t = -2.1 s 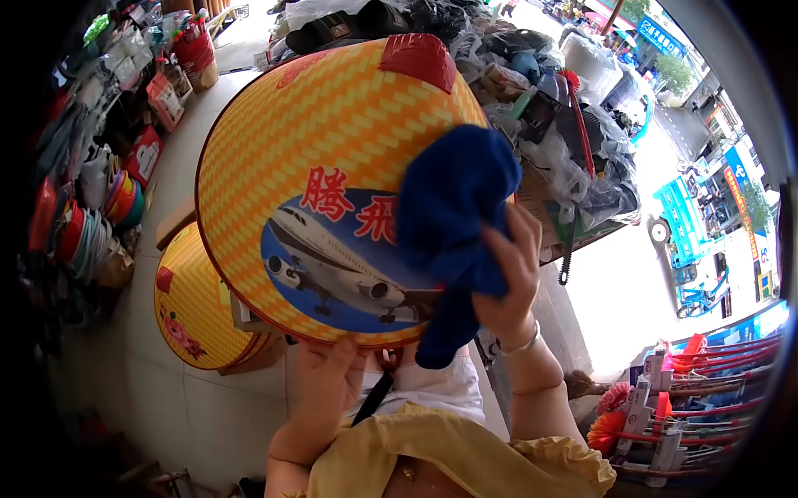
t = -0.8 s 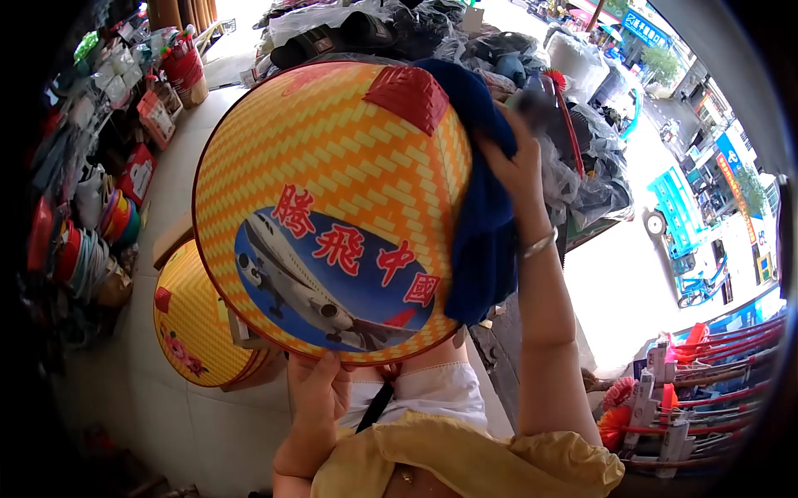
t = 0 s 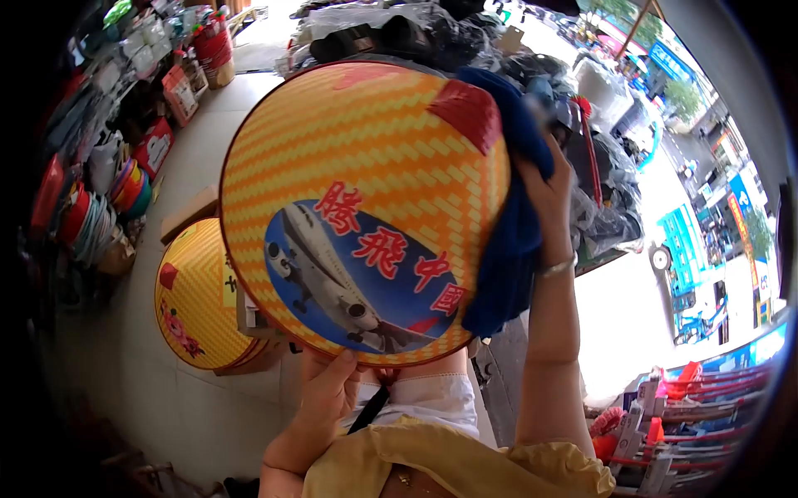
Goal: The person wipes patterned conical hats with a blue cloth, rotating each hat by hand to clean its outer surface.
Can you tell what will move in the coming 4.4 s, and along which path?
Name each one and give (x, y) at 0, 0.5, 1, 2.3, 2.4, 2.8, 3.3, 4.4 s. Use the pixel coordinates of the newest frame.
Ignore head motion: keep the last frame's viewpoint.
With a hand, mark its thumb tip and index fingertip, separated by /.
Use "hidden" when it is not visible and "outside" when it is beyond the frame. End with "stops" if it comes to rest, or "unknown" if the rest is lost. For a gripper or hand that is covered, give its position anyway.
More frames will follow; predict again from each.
yellow conical hat with airplane and train pictures: (372, 205) (334, 212) (337, 206) (334, 199) (334, 203) (340, 201) (314, 212) (348, 223)
blue cloth: (514, 205) (444, 236) (447, 231) (440, 236) (442, 238) (456, 227) (429, 258) (509, 199)
left hand: (345, 350)/(334, 311) (321, 413)/(340, 390) unknown
right hand: (519, 159)/(522, 129) (465, 243)/(476, 200) (463, 244)/(475, 202) (464, 244)/(473, 216) (461, 246)/(471, 217) (479, 242)/(485, 210) (457, 278)/(459, 243) (512, 180)/(520, 137)

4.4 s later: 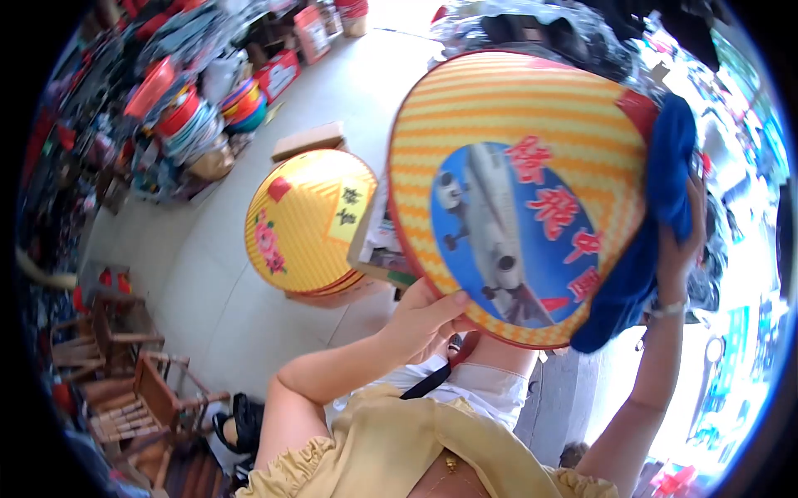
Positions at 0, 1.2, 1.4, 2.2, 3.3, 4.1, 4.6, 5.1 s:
yellow conical hat with airplane and train pictures: (524, 193) (557, 176) (518, 195) (528, 190) (546, 181) (562, 190) (544, 194) (563, 197)
blue cloth: (651, 224) (547, 266) (609, 192) (635, 151) (495, 305) (496, 316) (617, 290) (535, 310)
left hand: (465, 297)/(481, 276) (453, 284)/(459, 251) (450, 292)/(461, 261) (451, 292)/(458, 261) (439, 285)/(453, 268) (481, 296)/(510, 267) (432, 275)/(486, 258) (489, 290)/(526, 274)
right hand: (657, 209)/(674, 174) (551, 318)/(547, 299) (630, 227)/(641, 188) (642, 178)/(661, 124) (482, 352)/(469, 335) (496, 367)/(495, 344) (579, 324)/(623, 300) (559, 344)/(572, 337)

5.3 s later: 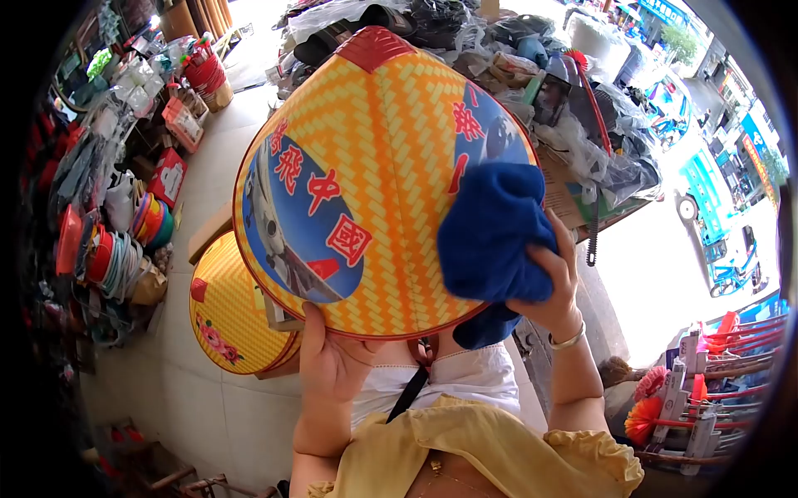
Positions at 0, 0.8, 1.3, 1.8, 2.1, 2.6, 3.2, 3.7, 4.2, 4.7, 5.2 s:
yellow conical hat with airplane and train pictures: (384, 189) (379, 190) (386, 182) (377, 194) (388, 179) (379, 193) (373, 196) (386, 182) (372, 197) (386, 140) (377, 197)
blue cloth: (496, 239) (505, 224) (375, 310) (487, 223) (381, 305) (502, 187) (491, 174) (386, 286) (513, 183) (387, 226) (526, 191)
left hand: (299, 305)/(342, 271) (300, 303)/(345, 270) (343, 321)/(369, 279) (314, 308)/(356, 273) (326, 312)/(352, 279) (315, 310)/(355, 275) (317, 310)/(350, 281) (340, 309)/(361, 279) (317, 313)/(349, 282) (323, 310)/(353, 283) (313, 312)/(347, 280)
right hand: (503, 293)/(528, 247) (497, 283)/(527, 233) (429, 343)/(413, 338) (499, 283)/(504, 244) (431, 342)/(412, 328) (513, 237)/(516, 192) (499, 156)/(499, 115) (409, 324)/(397, 314) (504, 133)/(501, 116) (434, 260)/(416, 222) (524, 161)/(527, 146)

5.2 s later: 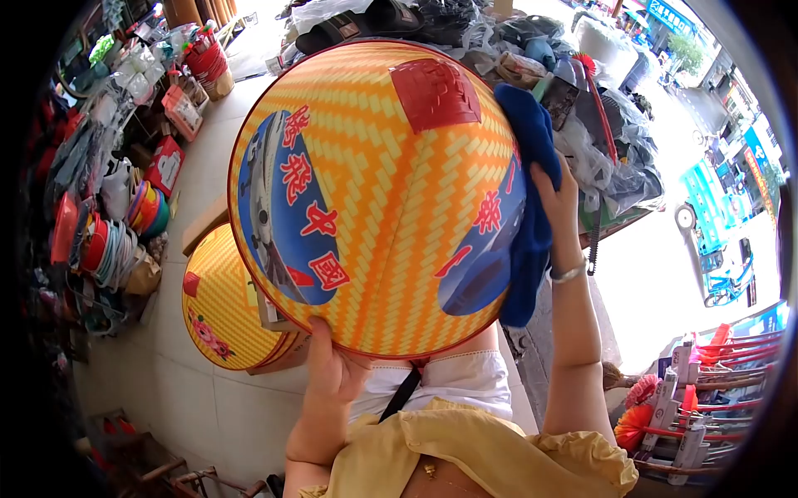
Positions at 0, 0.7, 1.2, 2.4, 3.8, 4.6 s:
yellow conical hat with airplane and train pictures: (377, 199) (376, 200) hidden (389, 184) (392, 201) (388, 198)
blue cloth: (531, 199) (495, 144) (514, 181) (373, 319) (513, 272) (500, 301)
right hand: (532, 168)/(534, 152) (481, 87)/(472, 72) (512, 180)/(521, 142) (396, 371)/(397, 358) (524, 280)/(553, 255) (505, 304)/(531, 286)

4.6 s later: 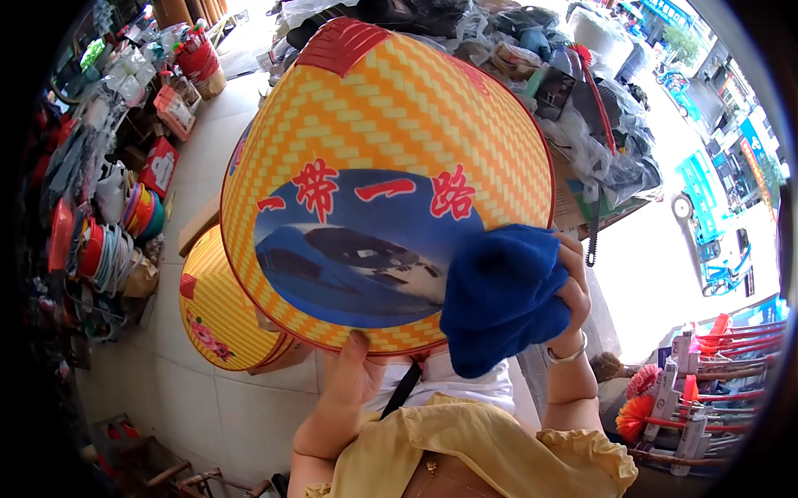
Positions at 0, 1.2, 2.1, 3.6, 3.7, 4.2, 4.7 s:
yellow conical hat with airplane and train pictures: (384, 193) (392, 171) (388, 191) (366, 194) (370, 194) (385, 160) (372, 193)
blue cloth: (501, 296) (398, 270) (394, 204) (507, 169) (516, 174) (396, 265) (525, 183)
left hand: (347, 336)/(348, 292) (360, 334)/(352, 295) (358, 331)/(348, 293) (352, 332)/(356, 294) (351, 333)/(356, 293) (343, 327)/(347, 290) (327, 327)/(346, 294)
right hand: (506, 299)/(532, 280) (416, 316)/(410, 301) (416, 253)/(400, 200) (489, 83)/(478, 80) (509, 107)/(500, 100) (427, 344)/(426, 313) (526, 133)/(518, 122)

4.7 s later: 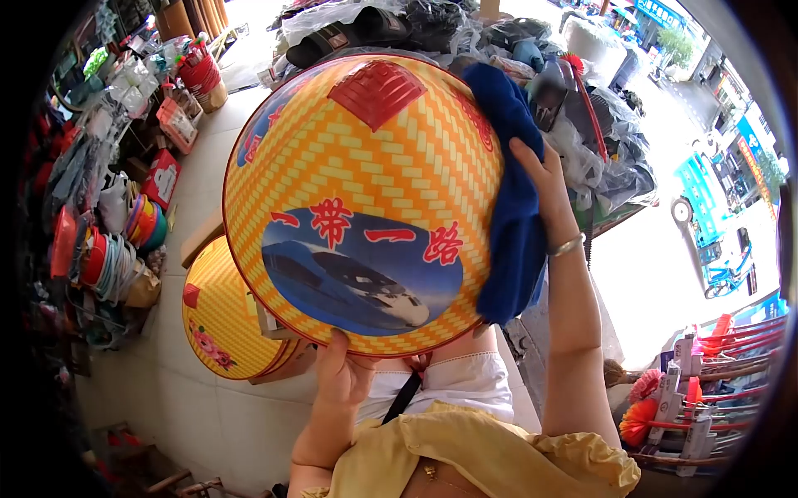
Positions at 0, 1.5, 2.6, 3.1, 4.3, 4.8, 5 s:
yellow conical hat with airplane and train pictures: (368, 205) (376, 193) (362, 202) (366, 194) (344, 208) (351, 194) (361, 184)
blue cloth: (514, 193) (377, 328) (525, 237) (368, 330) (499, 226) (403, 302) (391, 297)
left hand: (325, 333)/(344, 302) (330, 330)/(358, 297) (332, 332)/(350, 301) (388, 337)/(378, 305) (357, 329)/(374, 304) (348, 323)/(364, 298) (349, 324)/(366, 301)
right hand: (513, 145)/(506, 134) (397, 359)/(388, 354) (522, 233)/(527, 212) (398, 361)/(396, 359) (502, 212)/(511, 186) (418, 343)/(420, 324) (417, 329)/(420, 303)

